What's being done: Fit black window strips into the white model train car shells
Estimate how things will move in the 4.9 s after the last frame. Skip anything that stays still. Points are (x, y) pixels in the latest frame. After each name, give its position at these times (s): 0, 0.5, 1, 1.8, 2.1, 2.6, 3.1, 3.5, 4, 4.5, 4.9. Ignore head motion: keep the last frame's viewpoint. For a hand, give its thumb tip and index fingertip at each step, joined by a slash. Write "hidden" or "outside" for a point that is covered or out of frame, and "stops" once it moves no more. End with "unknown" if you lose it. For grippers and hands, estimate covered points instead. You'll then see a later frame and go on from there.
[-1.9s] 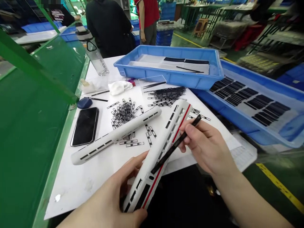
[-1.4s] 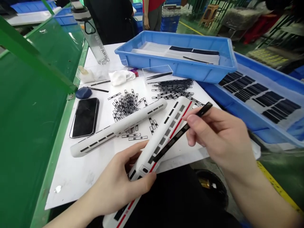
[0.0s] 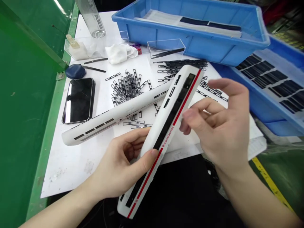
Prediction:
white train car shell with red stripe: (161, 141) (163, 132) (165, 130) (172, 132) (168, 131) (160, 140) (158, 142) (158, 144) (159, 147) (158, 150) (160, 150)
dark tinted window strip: (173, 113) (172, 113) (175, 110) (183, 113) (177, 112) (164, 119) (162, 117) (163, 119) (165, 121) stops
left hand: (163, 152)/(169, 132) (162, 152)/(162, 131) (162, 154)/(162, 129) (162, 153)/(163, 131) (161, 153)/(162, 131) (160, 150)/(159, 128) (160, 146)/(160, 129) (162, 146)/(161, 128) (160, 147)/(161, 129) (159, 149)/(160, 128) (157, 149)/(161, 128)
right hand: (177, 115)/(209, 88) (154, 144)/(159, 127) (156, 154)/(160, 135) (159, 140)/(165, 123) (162, 135)/(164, 119) (157, 142)/(160, 123) (153, 137)/(160, 123) (158, 124)/(165, 124) (157, 120)/(164, 111) (159, 104)/(166, 97) (162, 97)/(171, 88)

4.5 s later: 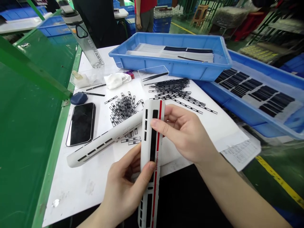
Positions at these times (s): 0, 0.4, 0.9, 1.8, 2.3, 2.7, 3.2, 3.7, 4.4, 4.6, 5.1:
white train car shell with red stripe: (151, 165) (152, 164) (153, 166) (147, 171) (145, 169) (144, 170) (144, 170) (144, 166) (149, 165) (151, 167) (152, 166)
dark tinted window strip: (154, 138) (154, 140) (160, 141) (197, 140) (174, 138) (173, 141) (175, 138) (175, 139) (178, 132) (177, 128) (175, 128)
left hand: (154, 163)/(153, 144) (153, 164)/(153, 144) (156, 170)/(148, 144) (145, 155)/(151, 143) (151, 169)/(155, 162) (148, 171)/(154, 165) (151, 175)/(153, 167) (149, 172)/(149, 165) (153, 168)/(156, 165) (156, 170)/(159, 168) (156, 172)/(157, 168)
right hand: (147, 126)/(152, 120) (147, 123)/(154, 115) (158, 132)/(158, 116) (210, 111)/(213, 105) (187, 116)/(193, 106) (184, 117)/(190, 108) (187, 117)/(193, 108) (185, 120)/(191, 109) (165, 158)/(166, 140) (164, 162)/(165, 144) (163, 165)/(167, 146)

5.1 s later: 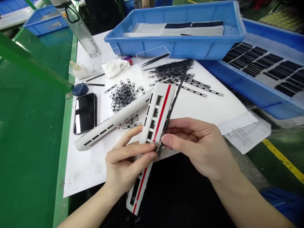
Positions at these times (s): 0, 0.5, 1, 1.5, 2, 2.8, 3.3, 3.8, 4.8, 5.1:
white train car shell with red stripe: (150, 147) (150, 146) (148, 142) (145, 140) (149, 138) (149, 140) (149, 141) (150, 146) (145, 156) (142, 153)
dark tinted window strip: (172, 109) (172, 109) (172, 113) (169, 121) (163, 120) (162, 132) (160, 146) (160, 149) (180, 113) (174, 116)
black ladder-like window frame strip: hidden hidden hidden hidden hidden hidden hidden hidden (168, 125) (165, 113)
left hand: (155, 153)/(154, 148) (156, 155)/(155, 150) (155, 157)/(151, 149) (155, 159)/(150, 149) (156, 155)/(153, 148) (157, 154)/(156, 148) (152, 150)/(157, 145) (153, 150)/(156, 143) (152, 142)/(158, 137) (154, 136)/(153, 136)
right hand: (159, 145)/(163, 126) (158, 147)/(160, 129) (158, 148)/(163, 132) (159, 149)/(163, 134) (155, 159)/(158, 137) (160, 158)/(164, 140) (159, 159)/(157, 146) (161, 155)/(157, 148) (160, 158)/(169, 148) (163, 162)/(174, 152)

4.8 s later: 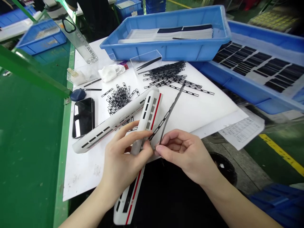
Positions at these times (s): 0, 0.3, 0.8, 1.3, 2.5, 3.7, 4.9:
white train car shell with red stripe: (139, 155) (136, 152) (136, 156) (138, 155) (145, 152) (145, 145) hidden
dark tinted window strip: (171, 113) (164, 116) (183, 98) (177, 93) (177, 93) (177, 93) (180, 101)
black ladder-like window frame strip: (161, 125) (158, 114) (148, 112) (168, 110) (157, 124) (153, 123) hidden
left hand: (146, 142)/(152, 136) (147, 135)/(147, 136) (143, 137)/(143, 139) (145, 147)/(150, 134) (147, 143)/(148, 125) (149, 141)/(146, 128) unknown
right hand: (153, 157)/(162, 147) (155, 160)/(165, 150) (180, 119)/(183, 119) (159, 108)/(162, 119) (150, 122)/(157, 130) (152, 114)/(159, 88) (179, 104)/(178, 97)

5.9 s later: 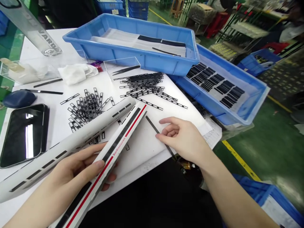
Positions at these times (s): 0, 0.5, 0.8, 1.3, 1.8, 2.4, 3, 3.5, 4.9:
white train car shell with red stripe: hidden (105, 166) (104, 174) (107, 176) (105, 183) (117, 163) (112, 173) (113, 174) (117, 202)
dark tinted window strip: (162, 139) (165, 134) (148, 142) (132, 133) (129, 137) (124, 135) (120, 139) (124, 143) (117, 209)
black ladder-like window frame strip: hidden (122, 135) (127, 138) (129, 137) (128, 133) hidden hidden hidden hidden
right hand: (157, 136)/(158, 124) (161, 133)/(163, 129) (145, 140)/(146, 136) (131, 136)/(133, 132) (124, 143)/(126, 136) (112, 161)/(127, 124) (112, 152)/(111, 144) (120, 133)/(121, 126) (107, 169)/(118, 173)

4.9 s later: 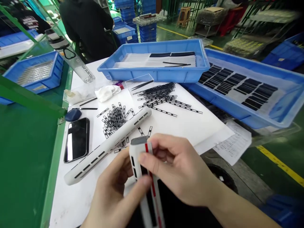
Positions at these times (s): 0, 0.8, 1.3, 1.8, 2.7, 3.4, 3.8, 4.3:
white train car shell with red stripe: (147, 184) (155, 192) (149, 183) (144, 175) (128, 167) (155, 176) (156, 149) (155, 162)
dark tinted window strip: (148, 187) (153, 191) (146, 173) (140, 167) (125, 166) hidden hidden hidden
left hand: (148, 177)/(144, 150) (146, 165)/(146, 154) (149, 159)/(141, 143) (143, 156)/(133, 140) (126, 157)/(113, 139) (86, 175)/(137, 161) (125, 160)/(138, 151) (136, 192)/(137, 162)
right hand: (140, 159)/(146, 163) (155, 196)/(146, 190) (151, 196)/(155, 197) (149, 196)/(156, 200) (153, 197)/(157, 202) (203, 175)/(191, 181) (183, 145)/(173, 145) (151, 131)/(151, 135)

